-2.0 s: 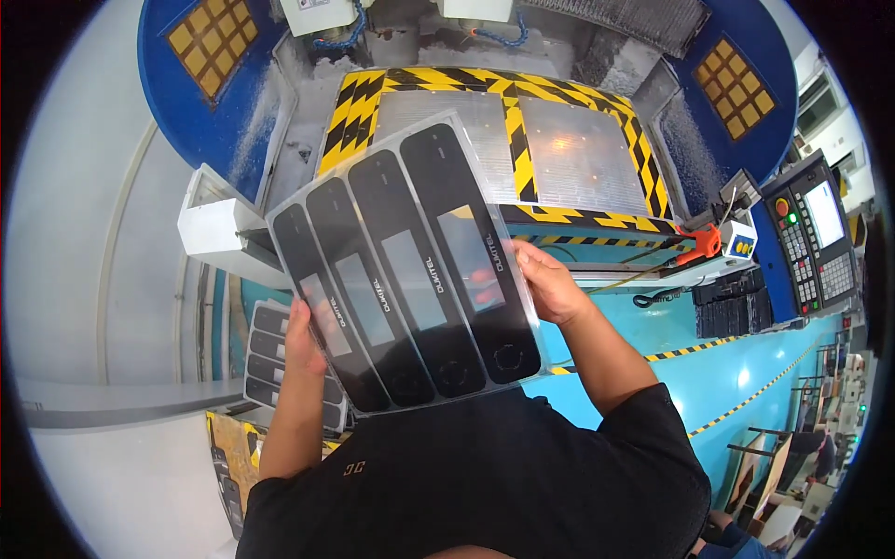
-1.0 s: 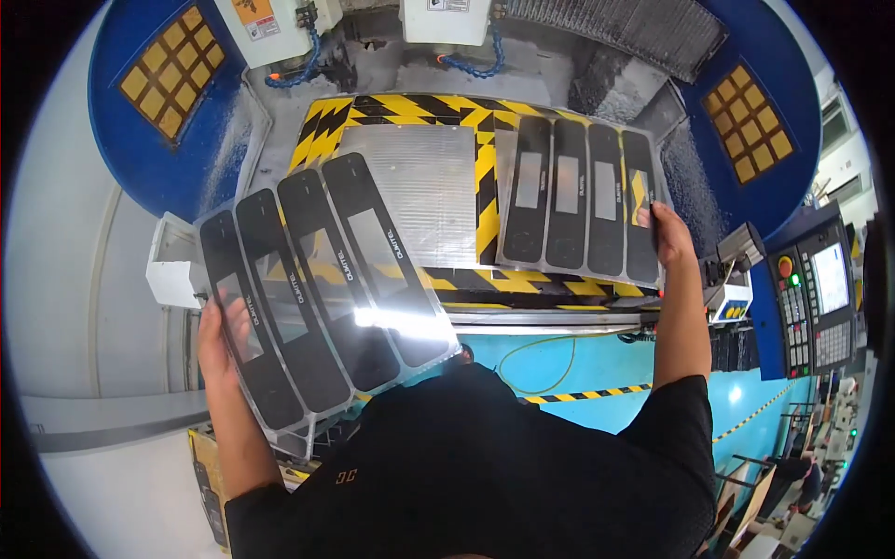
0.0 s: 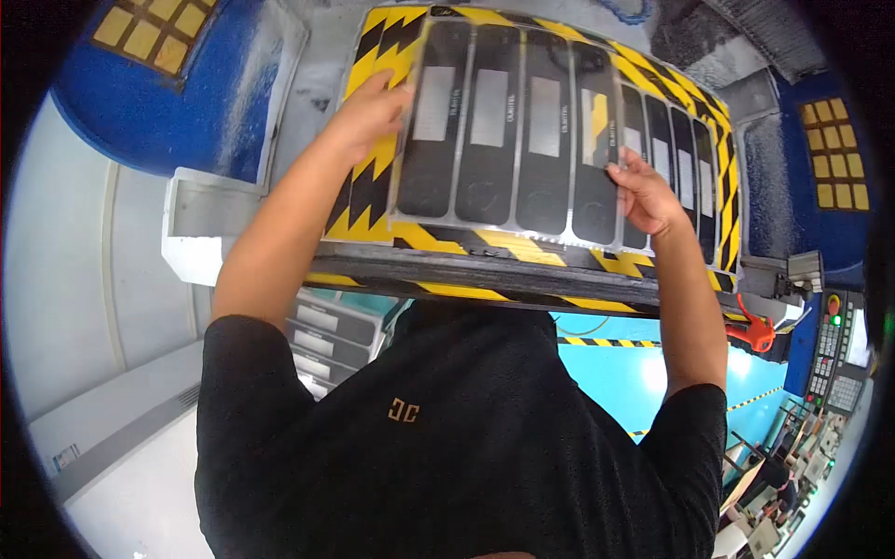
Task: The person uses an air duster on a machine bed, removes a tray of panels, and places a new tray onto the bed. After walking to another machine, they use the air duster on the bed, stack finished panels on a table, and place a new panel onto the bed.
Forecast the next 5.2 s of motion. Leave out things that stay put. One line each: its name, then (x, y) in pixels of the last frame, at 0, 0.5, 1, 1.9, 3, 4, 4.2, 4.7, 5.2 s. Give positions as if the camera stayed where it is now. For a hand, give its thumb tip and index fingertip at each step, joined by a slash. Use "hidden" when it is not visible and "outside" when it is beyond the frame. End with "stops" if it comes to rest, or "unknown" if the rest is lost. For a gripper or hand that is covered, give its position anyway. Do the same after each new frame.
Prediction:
clear sheet with four black panels: (515, 119) (501, 134) (518, 138) (508, 132) (520, 135) (510, 131) (505, 133) (508, 132) (515, 136)
right hand: (612, 165)/(605, 150) (578, 178)/(581, 167) (591, 184)/(592, 172) stops

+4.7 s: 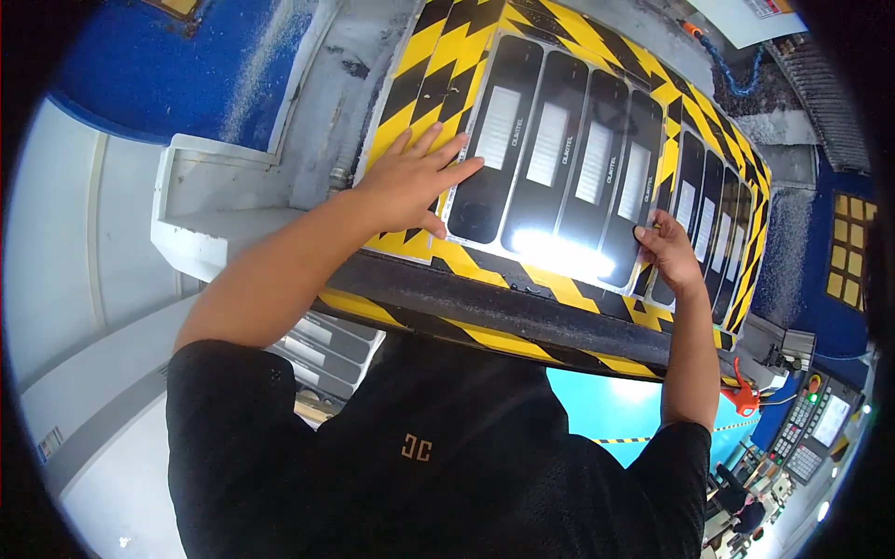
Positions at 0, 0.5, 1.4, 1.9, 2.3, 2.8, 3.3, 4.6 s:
right hand: (639, 228)/(642, 221) (638, 229)/(640, 221) (620, 226)/(652, 188) stops

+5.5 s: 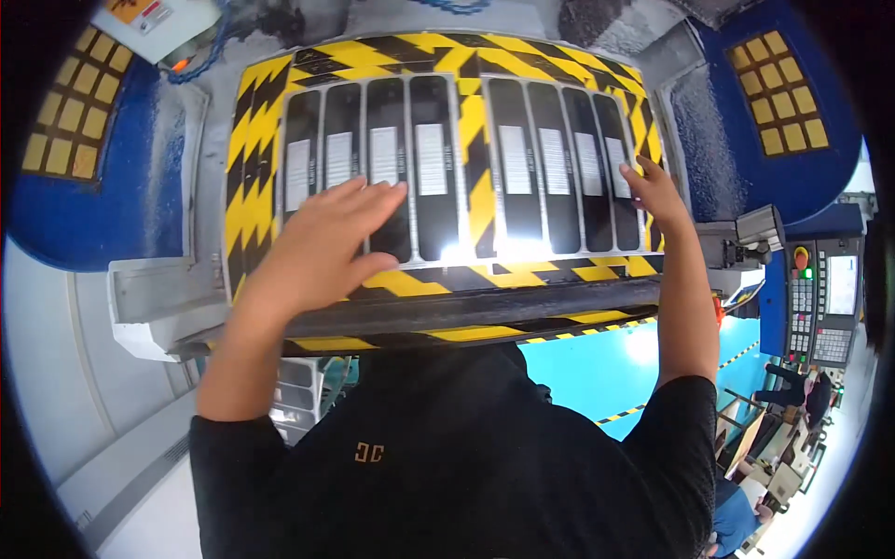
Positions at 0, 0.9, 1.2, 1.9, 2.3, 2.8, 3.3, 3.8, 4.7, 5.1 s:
left hand: (386, 258)/(397, 191) (477, 244)/(491, 194) stops
right hand: (621, 167)/(635, 162) (648, 168)/(637, 173) (641, 173)/(636, 182) (631, 188)/(635, 192) stops

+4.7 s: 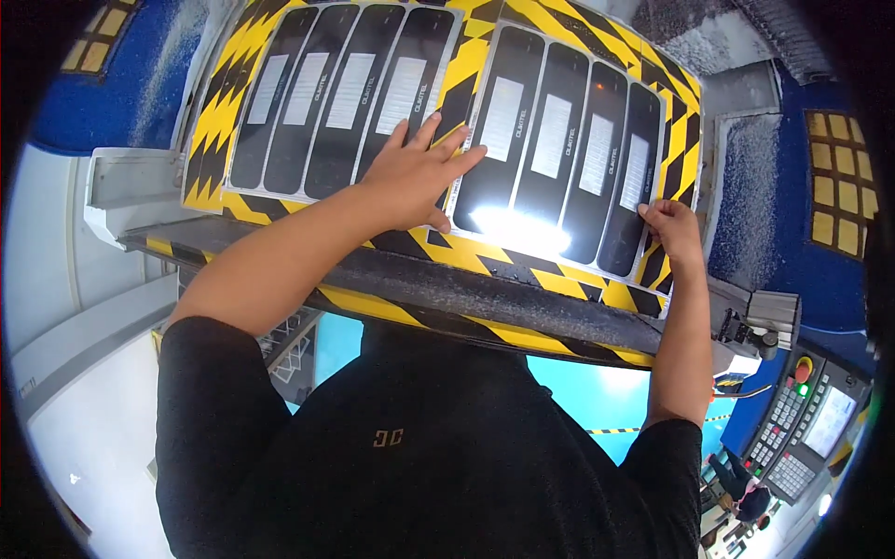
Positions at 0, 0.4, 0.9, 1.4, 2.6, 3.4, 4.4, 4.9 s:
right hand: (643, 207)/(650, 218) (642, 205)/(650, 216) (641, 206)/(664, 191) (624, 207)/(657, 178) (632, 208)/(659, 178) stops

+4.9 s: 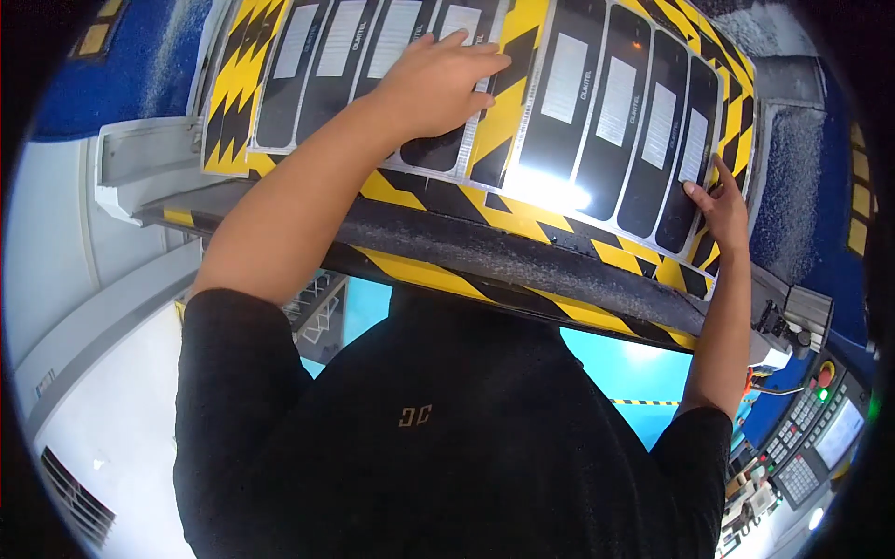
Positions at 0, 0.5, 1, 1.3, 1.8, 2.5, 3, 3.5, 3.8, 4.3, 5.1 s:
clear sheet with four black panels: (366, 45) (366, 45) (366, 45) (379, 44) (389, 46) (403, 49) stops
left hand: (481, 91)/(503, 58) (472, 91)/(492, 53) (255, 131)/(278, 70) (247, 145)/(277, 83) (250, 147)/(280, 87) unknown
right hand: (689, 183)/(716, 156) (691, 181)/(718, 155) (637, 160)/(658, 124) (490, 112)/(531, 65) (471, 123)/(515, 68) (473, 125)/(516, 68) (470, 127)/(517, 72) (488, 124)/(522, 65) (490, 124)/(526, 65) stops

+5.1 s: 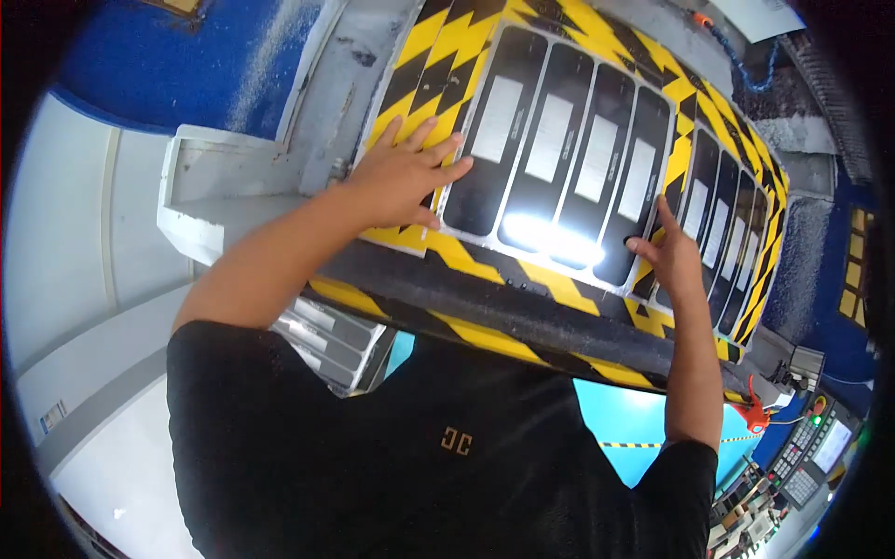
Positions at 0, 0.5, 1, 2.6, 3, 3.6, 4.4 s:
clear sheet with four black panels: (576, 152) (580, 157) (557, 150) (622, 180) (622, 180) hidden hidden
left hand: (432, 220)/(468, 160) (434, 224)/(474, 163) (411, 217)/(460, 157) (637, 457)/(645, 436) (629, 406)/(626, 384) (664, 401)/(660, 391) (686, 441)/(678, 436)
right hand: (635, 246)/(666, 197) (632, 251)/(665, 204) (624, 239)/(657, 196) (760, 409)/(779, 404) (590, 451)/(591, 446) (594, 486)/(595, 483) (628, 505)/(629, 502)

